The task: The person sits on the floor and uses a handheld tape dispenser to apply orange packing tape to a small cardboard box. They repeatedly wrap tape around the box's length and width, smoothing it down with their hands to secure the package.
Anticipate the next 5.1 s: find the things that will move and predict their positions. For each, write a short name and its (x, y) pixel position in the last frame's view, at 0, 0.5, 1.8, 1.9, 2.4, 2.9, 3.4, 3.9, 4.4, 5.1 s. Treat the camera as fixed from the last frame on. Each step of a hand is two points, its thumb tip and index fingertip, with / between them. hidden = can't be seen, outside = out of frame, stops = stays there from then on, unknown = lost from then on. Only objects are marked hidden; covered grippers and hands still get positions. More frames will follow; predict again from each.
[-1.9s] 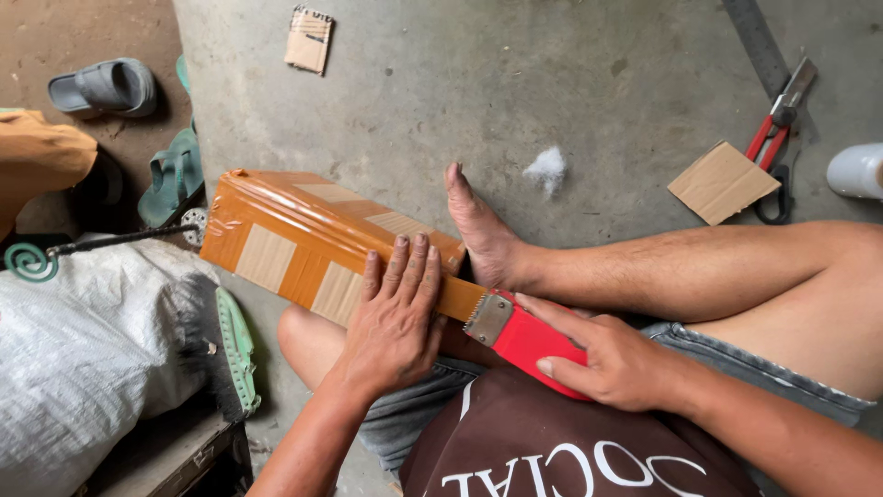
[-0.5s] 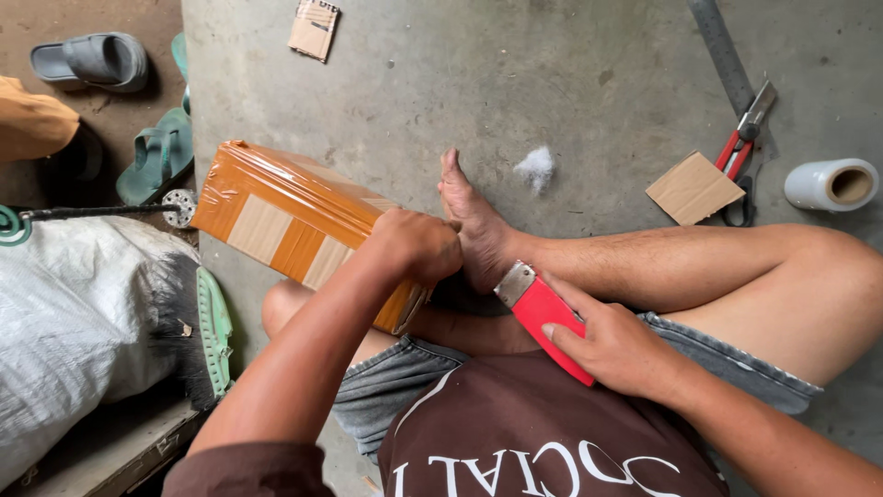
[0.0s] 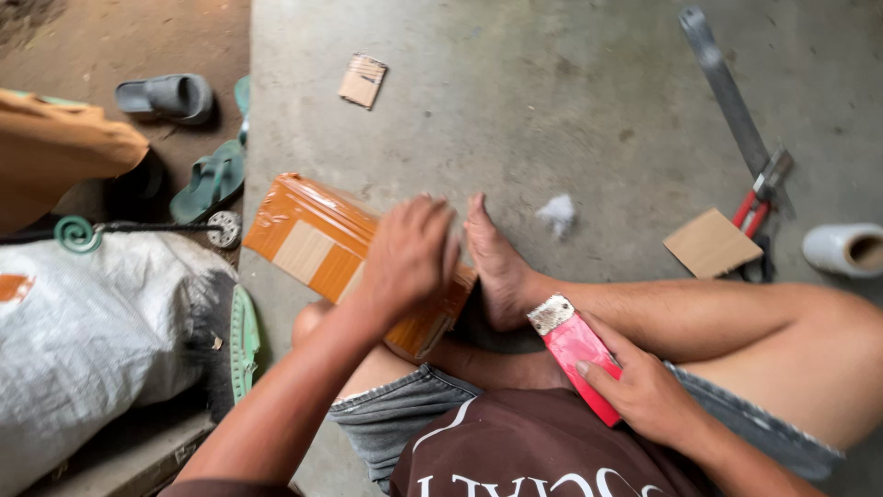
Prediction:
cardboard box with orange tape: (356, 265) (387, 269) (356, 258) (362, 256) (358, 263) (342, 267) (380, 206) (378, 243) (302, 279) (280, 244)
red tape dispenser with orange tape roll: (577, 359) (577, 341) (589, 335) (588, 336) (555, 326) (584, 317) (593, 239) (390, 63) (348, 111) (526, 303)
left hand: (467, 248)/(458, 210) (365, 206)/(315, 150) (401, 246)/(370, 185) (391, 236)/(356, 185) (432, 271)/(419, 235) (373, 324)/(410, 240) (413, 308)/(283, 264) (448, 320)/(360, 313) (404, 344)/(341, 289) (342, 293)/(330, 248)
right hand: (583, 366)/(586, 315) (577, 350)/(581, 297) (592, 347)/(601, 295) (590, 348)/(598, 296) (554, 342)/(567, 285) (587, 335)/(602, 279) (589, 254)/(586, 217) (351, 161)/(363, 121) (341, 142)/(339, 74) (556, 362)/(517, 324)

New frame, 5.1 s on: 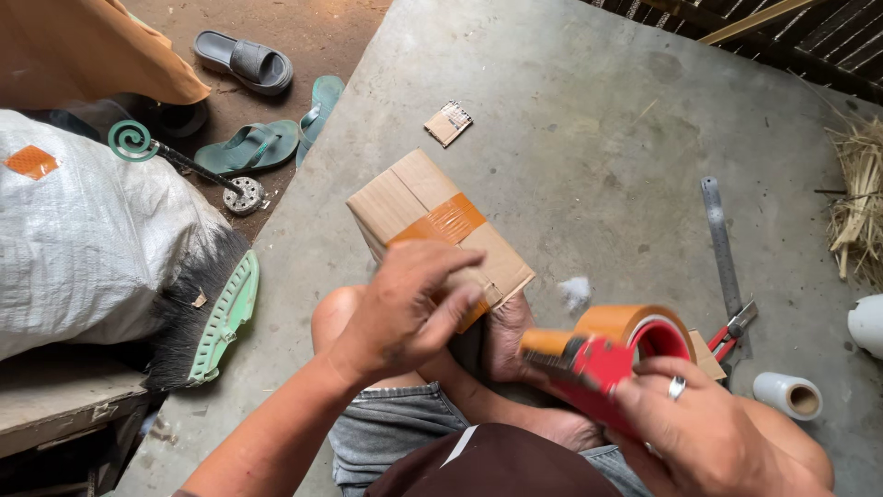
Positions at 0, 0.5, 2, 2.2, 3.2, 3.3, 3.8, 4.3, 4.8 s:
cardboard box with orange tape: (439, 237) (456, 240) (463, 254) (463, 254) (463, 254) (463, 254) (463, 252) (464, 263) (487, 254)
red tape dispenser with orange tape roll: (614, 362) (646, 347) (570, 416) (560, 417) (530, 361) (525, 361) (514, 371) (515, 372) (558, 405)
left hand: (474, 296)/(477, 256) (456, 218)/(397, 147) (519, 382)/(531, 362) (516, 369)/(515, 371) (420, 150)/(415, 158) (422, 157)/(419, 165) (429, 171)/(424, 180) (389, 177)/(394, 158) (440, 294)/(477, 199)
right hand: (621, 426)/(614, 374) (645, 406)/(657, 341) (584, 475)/(578, 450) (562, 472)/(569, 433) (534, 386)/(527, 302) (525, 386)/(524, 304) (516, 408)/(527, 321) (518, 408)/(526, 323) (572, 455)/(559, 355)

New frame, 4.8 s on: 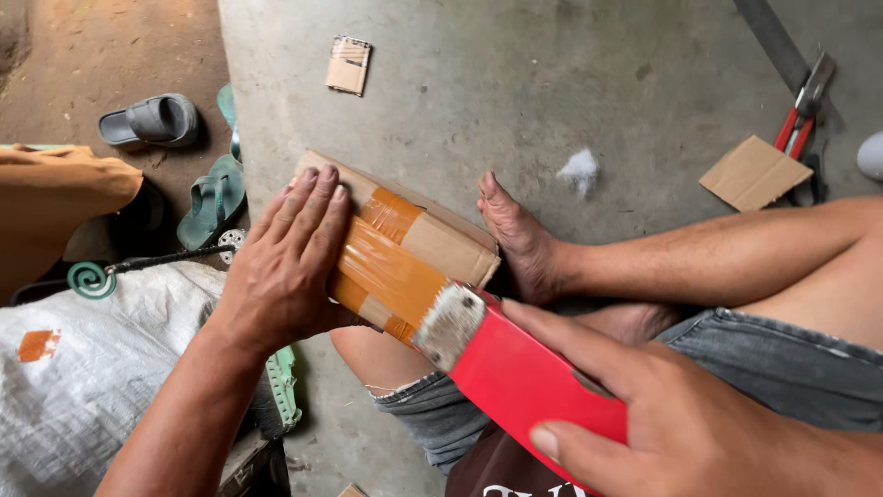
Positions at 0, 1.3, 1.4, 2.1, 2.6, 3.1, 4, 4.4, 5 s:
cardboard box with orange tape: (379, 248) (378, 257) (379, 267) (363, 257) (363, 245) (366, 253) stops
red tape dispenser with orange tape roll: (521, 382) (602, 372) (580, 397) (616, 373) (637, 307) (623, 331) (587, 338) (547, 331) (530, 335)
left hand: (372, 298)/(341, 187) (465, 310)/(435, 234) (449, 307)/(435, 231) (477, 298)/(434, 232) (493, 318)/(487, 223) (495, 403)/(501, 332) (302, 111)/(294, 122) (286, 139)/(291, 145) (291, 148)/(294, 152)
right hand: (549, 438)/(509, 317) (573, 428)/(542, 346) (579, 427)/(546, 345) (617, 394)/(594, 315) (645, 348)/(650, 258) (644, 390)/(622, 398) (604, 377)/(588, 271) (560, 368)/(530, 266) (546, 376)/(525, 270)

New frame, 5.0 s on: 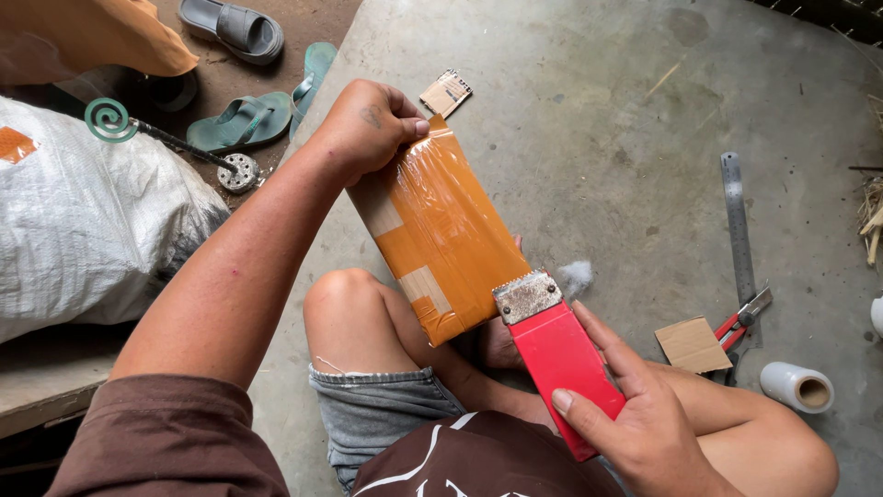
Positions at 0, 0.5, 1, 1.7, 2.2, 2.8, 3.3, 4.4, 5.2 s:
cardboard box with orange tape: (435, 237) (436, 244) (442, 233) (442, 220) (451, 225) (456, 225) (447, 249) (432, 305) (443, 327)
red tape dispenser with orange tape roll: (556, 362) (551, 368) (549, 356) (562, 358) (551, 378) (557, 404) (552, 411) (655, 283) (655, 283)
left hand: (428, 125)/(424, 130) (420, 148)/(430, 140) (438, 295)/(427, 158) (488, 322)/(509, 249) (490, 321)/(511, 256) (498, 316)/(503, 230) (514, 316)/(488, 228) (347, 315)/(341, 292) (366, 353)/(370, 312)
right hand: (558, 400)/(573, 309) (554, 403)/(569, 316) (556, 392)/(575, 303) (587, 386)/(579, 308) (563, 417)/(583, 335) (576, 424)/(592, 356) (547, 405)/(565, 335) (530, 302)/(531, 247) (507, 314)/(494, 290)

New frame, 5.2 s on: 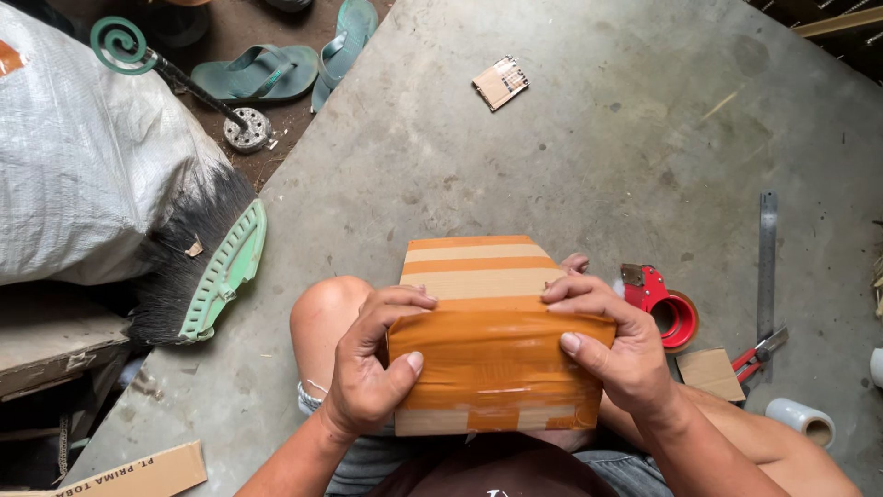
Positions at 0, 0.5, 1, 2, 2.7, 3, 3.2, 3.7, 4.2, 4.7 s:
cardboard box with orange tape: (494, 341) (486, 330) (488, 330) (482, 324) (483, 323) (492, 307) (502, 272) (506, 282) (471, 290) (469, 288)
red tape dispenser with orange tape roll: (660, 309) (660, 309) (660, 309) (660, 309) (660, 309) (660, 309) (660, 309) (660, 309) (632, 311) (686, 329)
left hand: (414, 361)/(424, 316) (429, 324)/(424, 342) (409, 326)/(388, 267) (413, 296)/(386, 228) (398, 283)/(380, 223) (400, 225)/(402, 198) (415, 251)/(427, 223) (535, 406)/(525, 310) (467, 234)/(451, 177) (448, 224)/(429, 182)
right hand: (570, 338)/(559, 310) (560, 330)/(554, 335) (574, 323)/(557, 275) (431, 366)/(447, 301) (585, 372)/(575, 290) (570, 428)/(599, 335) (593, 378)/(602, 271) (552, 302)/(551, 215) (627, 313)/(670, 275) (663, 356)/(707, 316)

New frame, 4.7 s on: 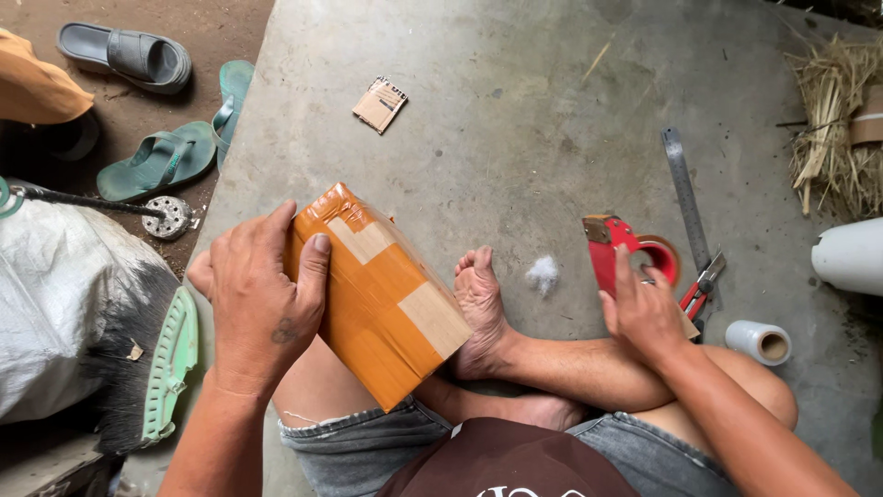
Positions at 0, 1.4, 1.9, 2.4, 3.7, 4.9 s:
cardboard box with orange tape: (375, 295) (357, 287) stops
red tape dispenser with orange tape roll: (626, 257) (546, 359) (534, 356) (523, 362) (516, 368) (511, 377)
left hand: (325, 241)/(292, 204) (359, 113)/(352, 115) (334, 120)/(332, 123) (329, 121)/(323, 125) (332, 121)/(321, 130) (339, 129)/(333, 142)
right hand: (604, 292)/(626, 244) (551, 420)/(551, 321) (540, 413)/(528, 316) (539, 424)/(522, 322) (533, 427)/(521, 325) (528, 436)/(520, 332)

